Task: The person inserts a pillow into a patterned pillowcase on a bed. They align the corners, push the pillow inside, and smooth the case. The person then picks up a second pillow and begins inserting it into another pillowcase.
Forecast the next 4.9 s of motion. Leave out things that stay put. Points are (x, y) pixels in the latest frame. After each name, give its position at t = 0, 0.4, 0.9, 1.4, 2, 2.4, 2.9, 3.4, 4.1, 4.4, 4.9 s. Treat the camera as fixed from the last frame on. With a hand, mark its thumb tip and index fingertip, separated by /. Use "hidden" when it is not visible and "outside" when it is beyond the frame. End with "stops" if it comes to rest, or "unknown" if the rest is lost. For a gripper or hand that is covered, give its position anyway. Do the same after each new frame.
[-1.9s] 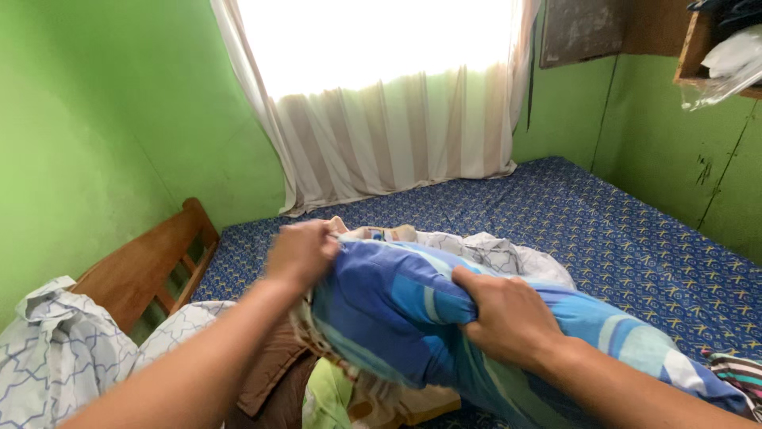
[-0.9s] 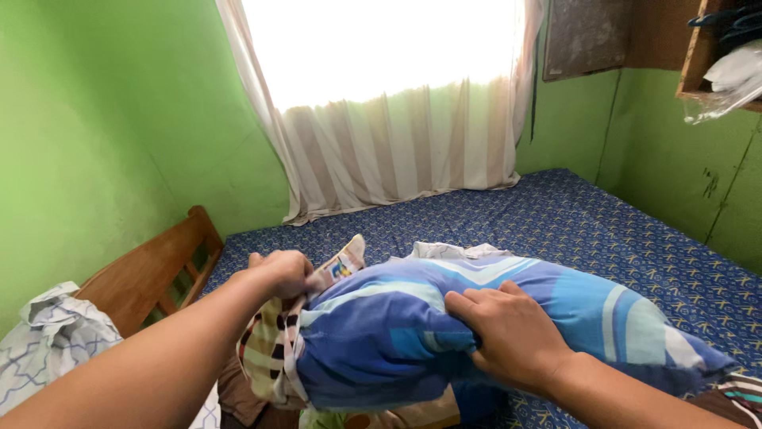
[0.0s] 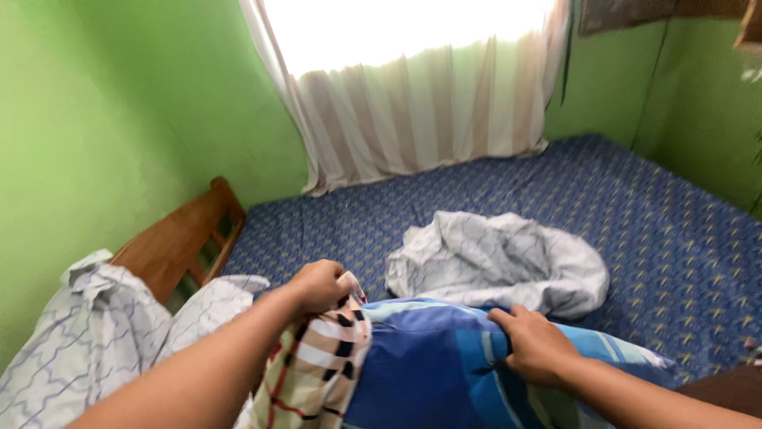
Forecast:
blue swirl-patterned pillow: (476, 363) (484, 396) (483, 380) (465, 376) (422, 378) (419, 373) (411, 329) (410, 322) (435, 347) (431, 334) (439, 368)
beige plaid pillowcase: (312, 363) (330, 400) (327, 394) (348, 363) (310, 350) (318, 259) (369, 196) (372, 181) (421, 223) (420, 186) (420, 257)
left hand: (354, 281)/(343, 286) (352, 322)/(342, 315) (361, 340)/(352, 324) (357, 312)/(347, 314) (353, 299)/(349, 284) (422, 255)/(419, 249) (360, 234)/(360, 221) (381, 240)/(363, 215) (350, 265)/(353, 253) (321, 266)/(314, 253) (339, 338)/(340, 334)
right hand: (514, 354)/(491, 318) outside/(433, 358) (395, 378)/(378, 348) (388, 356)/(386, 338) (371, 325)/(370, 299) (384, 285)/(379, 264) (398, 230)/(399, 219) (405, 218)/(407, 210) (462, 239)/(445, 240) (489, 230)/(468, 236) (495, 259)/(519, 255)

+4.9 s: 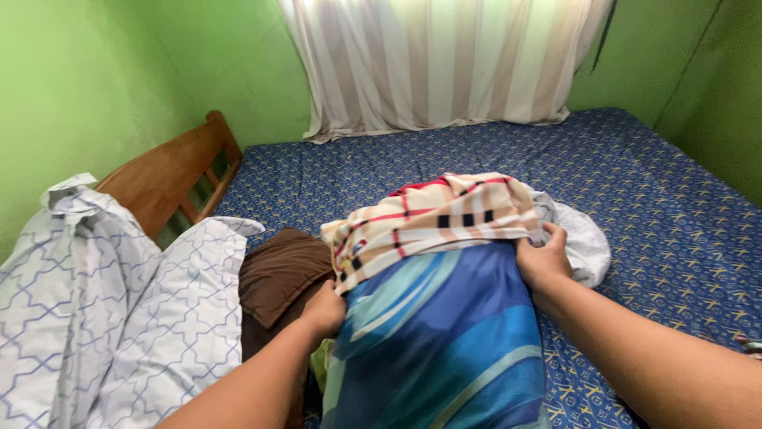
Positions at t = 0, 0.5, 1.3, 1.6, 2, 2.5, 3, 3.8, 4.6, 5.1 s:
blue swirl-patterned pillow: (441, 334) (420, 377) (446, 364) (500, 335) (503, 391) (461, 427) (478, 428) (452, 418) (477, 417) (476, 412)
beige plaid pillowcase: (435, 220) (407, 275) (394, 245) (414, 203) (429, 279) (383, 305) (382, 306) (394, 285) (395, 291) (407, 287)
left hand: (342, 293)/(342, 289) (325, 361)/(323, 339) (351, 368)/(347, 364) (395, 351)/(388, 329) (378, 363)/(364, 336) (346, 354)/(347, 368) (445, 376)/(397, 324) (349, 338)/(333, 317) (394, 370)/(389, 343) (345, 249)/(333, 254)
right hand: (515, 231)/(541, 230) (487, 302)/(491, 304) (447, 308)/(451, 294) (463, 271)/(477, 246) (441, 349)/(461, 316) (442, 369)/(450, 389) (435, 306)/(439, 313) (358, 413)/(346, 344) (394, 334)/(399, 326) (386, 344)/(388, 338)

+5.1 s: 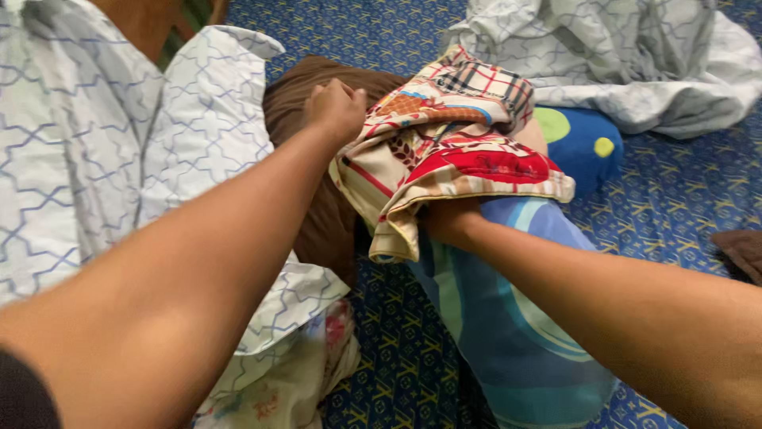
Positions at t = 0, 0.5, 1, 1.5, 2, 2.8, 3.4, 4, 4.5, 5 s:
blue swirl-patterned pillow: (518, 286) (517, 290) (513, 291) (508, 302) (522, 298) (488, 301) (474, 303) (507, 280) (500, 254) (511, 261)
beige plaid pillowcase: (446, 143) (424, 134) (394, 148) (402, 176) (378, 168) (355, 151) (350, 159) (373, 131) (385, 124) (382, 128)
left hand: (364, 88)/(348, 97) (329, 63)/(317, 59) (370, 203)/(353, 185) (429, 171)/(401, 173) (517, 199)/(478, 149) (434, 161)/(421, 137) (427, 145)/(424, 131) (429, 158)/(432, 138) (355, 167)/(341, 123) (411, 144)/(404, 133)
right hand: (416, 211)/(418, 206) (414, 204)/(423, 186) (421, 197)/(436, 187) (450, 199)/(444, 196) (532, 141)/(518, 147) (449, 222)/(451, 216) (423, 227)/(463, 192) (456, 128)/(480, 116) (497, 151)/(525, 137) (406, 212)/(403, 170)

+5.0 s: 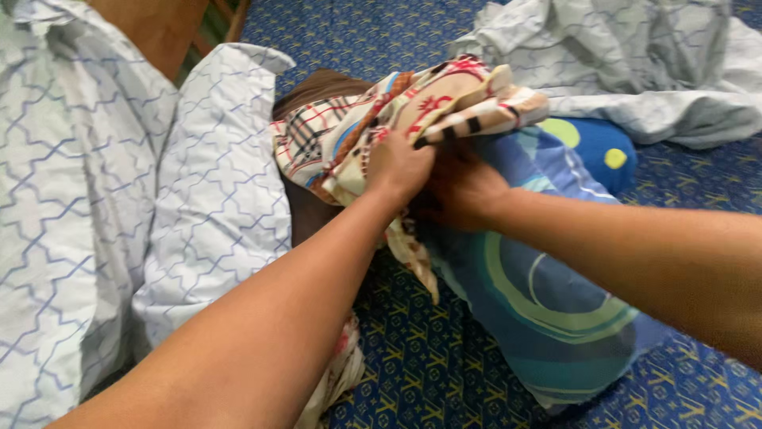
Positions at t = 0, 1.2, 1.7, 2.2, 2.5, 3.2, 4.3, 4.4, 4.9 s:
blue swirl-patterned pillow: (530, 262) (559, 247) (547, 252) (531, 253) (548, 227) outside (604, 193) (583, 207) (530, 244)
beige plaid pillowcase: (399, 131) (432, 162) (446, 174) (440, 181) (442, 179) outside (466, 108) (461, 110) (467, 123)
left hand: (428, 146)/(420, 136) (483, 278)/(471, 244) (493, 309)/(483, 275) (452, 216)/(442, 255) (435, 218)/(444, 243) (492, 30)/(546, 22) (425, 154)/(486, 164) (434, 137)/(480, 166) (449, 200)/(413, 179)
right hand: (422, 213)/(419, 172) (592, 113)/(613, 120) (603, 200)/(614, 194) (650, 257)/(633, 279) (702, 216)/(677, 217) outside (688, 366)/(679, 312) (659, 391)/(642, 331) (605, 390)/(600, 383)

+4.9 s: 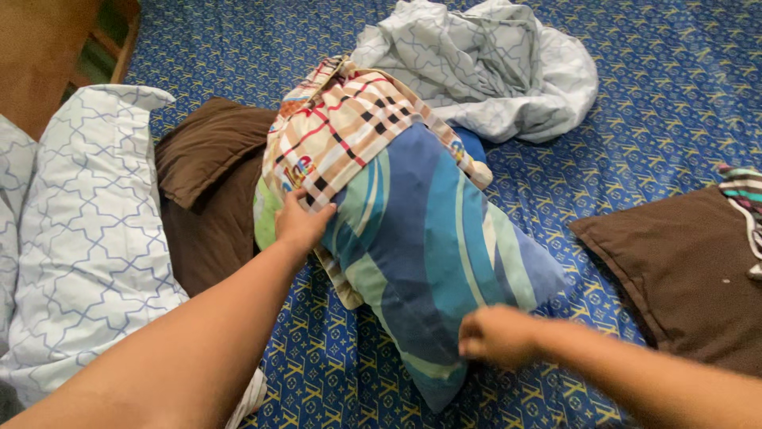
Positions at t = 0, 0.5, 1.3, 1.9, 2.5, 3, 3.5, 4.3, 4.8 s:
blue swirl-patterned pillow: (411, 238) (398, 240) (414, 231) (403, 239) (431, 240) (420, 235) (419, 242) (420, 230) (412, 238)
beige plaid pillowcase: (339, 137) (340, 137) (344, 134) (339, 141) (336, 127) (335, 113) (338, 127) (342, 132) (345, 134)
left hand: (333, 208)/(300, 193) (313, 206)/(303, 213) (326, 214)/(330, 223) (331, 231)/(320, 234) (410, 143)/(409, 134) (409, 121)/(403, 119) (432, 148)/(437, 134) (364, 193)/(358, 182) (306, 196)/(308, 177)
right hand: (465, 353)/(465, 348) (351, 224)/(347, 211) (372, 206)/(362, 176) (335, 204)/(347, 194) (435, 151)/(447, 167) (409, 162)/(412, 156) (412, 165)/(411, 153) (419, 151)/(420, 129) (437, 184)/(434, 172)

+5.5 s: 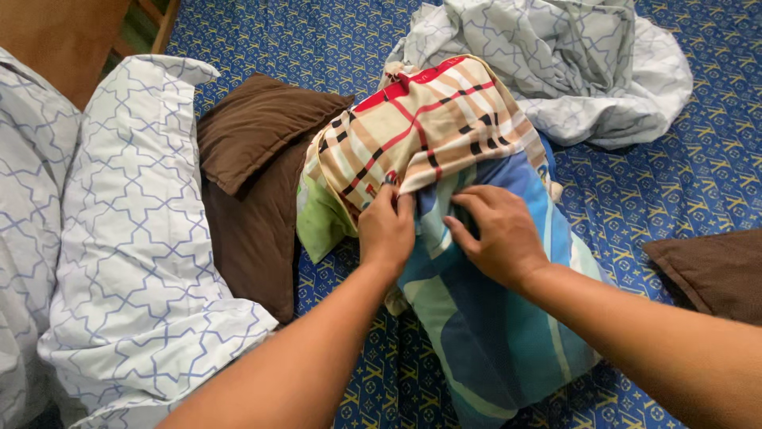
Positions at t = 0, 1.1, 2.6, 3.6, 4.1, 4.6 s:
blue swirl-patterned pillow: (476, 250) (501, 286) (434, 289) (400, 287) (416, 294) (423, 304)
beige plaid pillowcase: (417, 131) (404, 137) (352, 159) (350, 149) (357, 149) (367, 153)
left hand: (407, 190)/(403, 197) (485, 154)/(480, 165) (456, 226)/(416, 208) (396, 182)/(392, 176) (414, 184)/(404, 174) (402, 201)/(404, 182)
right hand: (450, 220)/(460, 200) (408, 171)/(406, 158) (466, 177)/(462, 179) (459, 183)/(459, 179) (473, 207)/(479, 192) (462, 207)/(463, 194)

